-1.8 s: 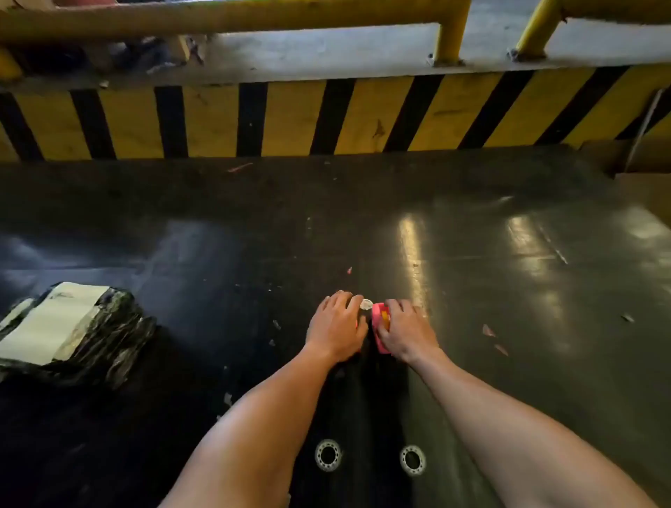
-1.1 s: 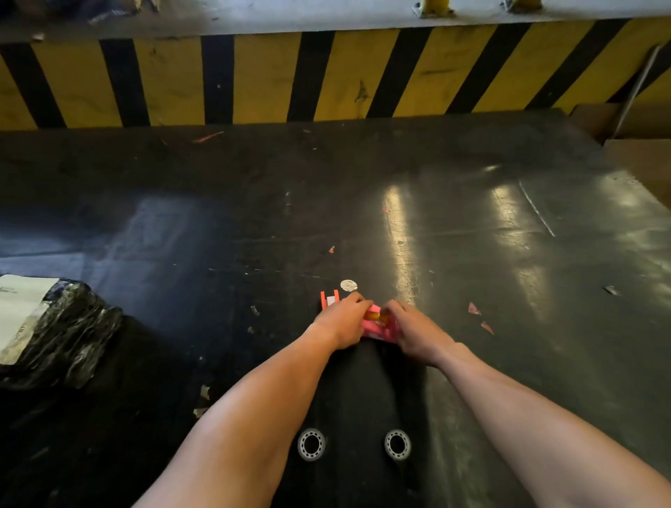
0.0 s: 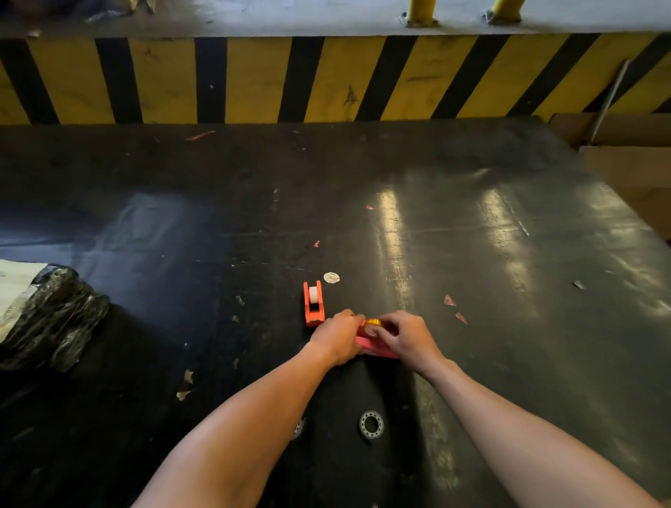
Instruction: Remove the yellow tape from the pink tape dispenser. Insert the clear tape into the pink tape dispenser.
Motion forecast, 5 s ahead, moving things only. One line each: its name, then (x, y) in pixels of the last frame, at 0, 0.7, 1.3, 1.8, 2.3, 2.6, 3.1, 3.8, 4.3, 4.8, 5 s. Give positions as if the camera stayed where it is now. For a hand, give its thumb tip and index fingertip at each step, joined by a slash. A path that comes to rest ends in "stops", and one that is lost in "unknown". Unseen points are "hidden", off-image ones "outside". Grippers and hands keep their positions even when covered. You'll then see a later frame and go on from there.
pink tape dispenser: (375, 341) (372, 337) (372, 337) (372, 337) (372, 337) (372, 337) (372, 337) (372, 337) (370, 338) (358, 355) (356, 362)
yellow tape roll: (372, 324) (372, 348) (402, 399) stops
clear tape roll: (371, 424) (371, 424) (371, 424) (371, 426) (353, 387) (354, 382) (357, 378) (369, 375) (382, 325) (362, 347) (358, 353)
clear plastic tape spindle: hidden (363, 352) (336, 372) (326, 387) (335, 385) (346, 383) (353, 382) (369, 377) (380, 328) hidden hidden
left hand: (368, 348)/(364, 320) (366, 363)/(367, 342) (340, 379)/(334, 369) (328, 391)/(325, 374) (331, 391)/(331, 373) (341, 391)/(339, 366) (349, 390)/(350, 364) (367, 383)/(364, 364) (359, 348)/(353, 303) (346, 365)/(346, 328) (344, 370)/(343, 333)
right hand: (374, 328)/(376, 320) (371, 355)/(370, 355) (398, 414)/(408, 405) (387, 434)/(351, 408) (352, 405)/(348, 373) (354, 400)/(347, 368) (367, 395)/(352, 375) (369, 385)/(361, 371) (378, 328)/(385, 323) (362, 349)/(367, 344) (359, 356)/(364, 353)

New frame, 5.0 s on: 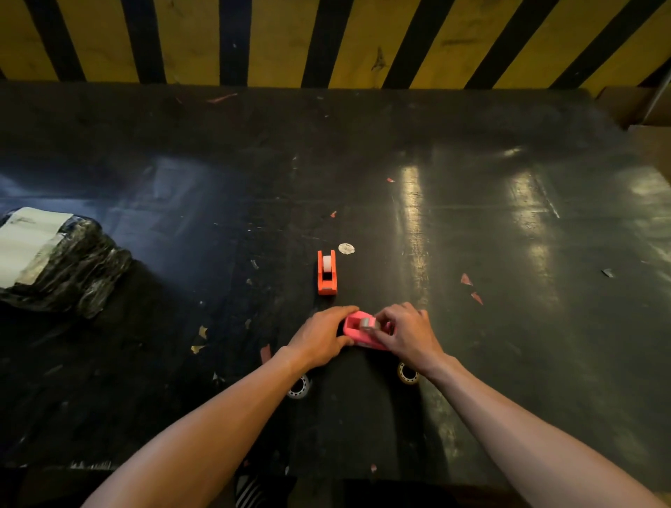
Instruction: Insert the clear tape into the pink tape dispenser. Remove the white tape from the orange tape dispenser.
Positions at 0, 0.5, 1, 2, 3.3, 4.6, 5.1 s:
pink tape dispenser: (365, 332) (365, 333) (365, 332) (374, 335) (381, 287) (382, 267) (382, 267)
orange tape dispenser body: (328, 273) (328, 273) (328, 273) (328, 273) (328, 273) (335, 317) (362, 334)
orange dispenser side piece: (320, 271) (320, 271) (320, 271) (320, 271) (320, 271) (318, 312) (321, 338)
clear tape roll: (368, 324) (363, 323) (363, 322) (367, 327) (383, 283) (383, 261) (383, 261)
white tape roll: (327, 264) (327, 264) (327, 264) (327, 264) (327, 264) (329, 303) (361, 317)
left hand: (353, 338)/(355, 303) (353, 338)/(354, 302) (363, 337)/(366, 307) (369, 332)/(369, 318) (324, 324)/(301, 289) (321, 308)/(323, 312) (331, 329)/(319, 310)
right hand: (369, 326)/(374, 324) (369, 328)/(370, 322) (368, 325)/(371, 322) (411, 334)/(414, 346) (375, 309)/(394, 293) (336, 306)/(336, 305) (362, 326)/(363, 309)

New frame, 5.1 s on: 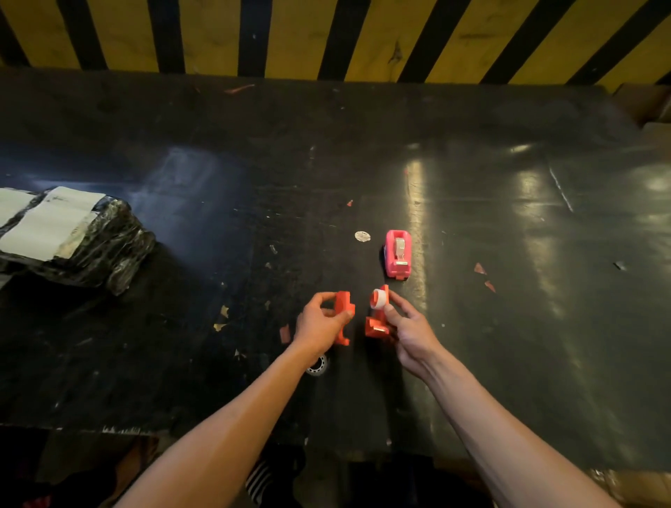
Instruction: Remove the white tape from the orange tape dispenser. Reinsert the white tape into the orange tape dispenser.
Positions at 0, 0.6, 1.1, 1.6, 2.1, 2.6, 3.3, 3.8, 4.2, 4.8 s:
orange tape dispenser body: (379, 316) (386, 335) (402, 331) (396, 339) (372, 347) (370, 346) (373, 350) (394, 344) (392, 345) (386, 345)
orange dispenser side piece: (343, 315) (353, 330) (353, 330) (353, 330) (353, 330) (353, 330) (353, 330) (353, 307) (377, 332) (380, 355)
whitish tape roll: (318, 364) (318, 364) (318, 364) (313, 359) (340, 330) (355, 329) (369, 333) (396, 324) (394, 327) (387, 328)
white tape roll: (379, 300) (382, 317) (362, 384) stops
left hand: (350, 310)/(337, 293) (385, 320)/(377, 308) (365, 391)/(367, 359) (323, 368)/(317, 339) (340, 329)/(330, 323) (360, 326)/(353, 315) (365, 319)/(367, 325) (348, 310)/(340, 282) (370, 319)/(365, 301) (375, 332)/(372, 312)
right hand: (380, 308)/(380, 293) (387, 328)/(384, 309) (407, 328)/(406, 309) (399, 334)/(398, 314) (373, 343)/(372, 321) (369, 339)/(373, 317) (373, 346)/(371, 319) (401, 339)/(399, 314) (399, 342)/(397, 317) (390, 342)/(390, 316)

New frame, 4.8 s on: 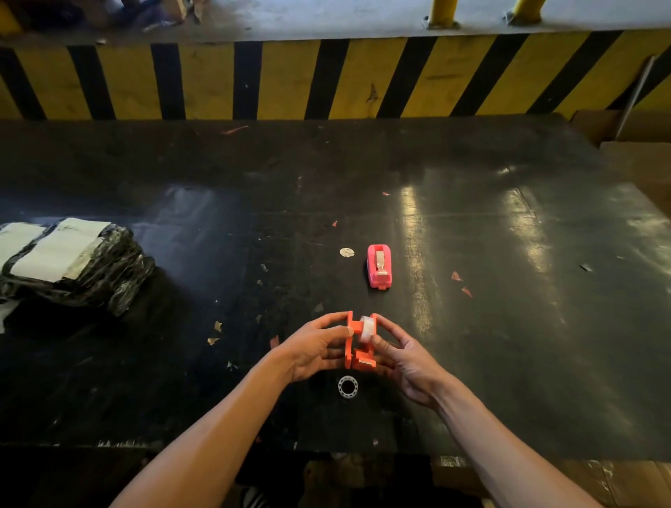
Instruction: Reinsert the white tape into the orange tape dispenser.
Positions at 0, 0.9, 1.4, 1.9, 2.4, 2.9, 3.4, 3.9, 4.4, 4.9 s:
orange tape dispenser body: (366, 345) (358, 348) (354, 348) (349, 339) (337, 330) (315, 328) (314, 326) (316, 327) stops
orange dispenser side piece: (349, 339) (344, 344) (339, 344) (332, 338) (326, 334) (299, 327) (295, 327) (299, 326) stops
whitish tape roll: (367, 329) (357, 332) (348, 334) (341, 327) (329, 326) (310, 323) stops
left hand: (355, 332)/(353, 316) (346, 341)/(346, 317) (344, 343)/(339, 324) (334, 343)/(327, 322) (331, 343)/(325, 318) (318, 334)/(312, 316) (314, 335)/(312, 316) stops
right hand: (368, 340)/(370, 319) (360, 344)/(362, 320) (352, 338)/(353, 321) (349, 329)/(348, 326) (347, 306)/(345, 317) (310, 313)/(321, 319) (315, 313)/(323, 307) (324, 310)/(323, 316) (353, 317)/(352, 322) (355, 315)/(343, 320)

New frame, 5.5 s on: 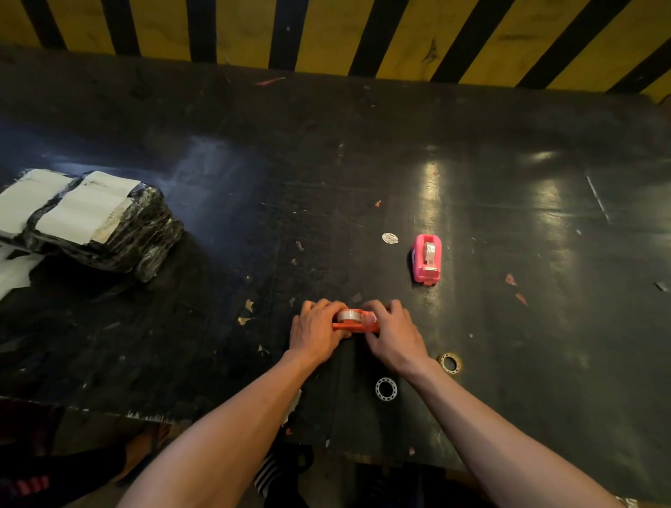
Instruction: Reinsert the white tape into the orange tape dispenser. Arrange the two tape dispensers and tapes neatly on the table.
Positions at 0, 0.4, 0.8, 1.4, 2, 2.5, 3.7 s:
orange tape dispenser body: (358, 320) (360, 321) (359, 320) (359, 318) (372, 273) (379, 252) (378, 254)
orange dispenser side piece: (351, 327) (352, 327) (352, 326) (350, 323) (364, 273) (371, 250) (371, 251)
yellow tape roll: (450, 363) (450, 363) (450, 363) (450, 363) hidden hidden (331, 249)
whitish tape roll: (349, 316) (350, 316) (349, 316) (348, 312) (371, 267) (379, 246) (378, 246)
white tape roll: (386, 390) (386, 390) (386, 390) (386, 390) (386, 390) (386, 390) (296, 250)
left hand: (350, 330)/(345, 305) (350, 331)/(346, 307) (349, 330)/(345, 306) (345, 326)/(347, 297) (333, 331)/(318, 299) (333, 332)/(320, 300) (298, 257)/(298, 239)
right hand: (364, 331)/(363, 308) (392, 315)/(385, 308) (381, 322)/(381, 320) (389, 323)/(386, 306) (359, 291)/(377, 262) (359, 265)/(391, 242) (335, 258)/(335, 245)

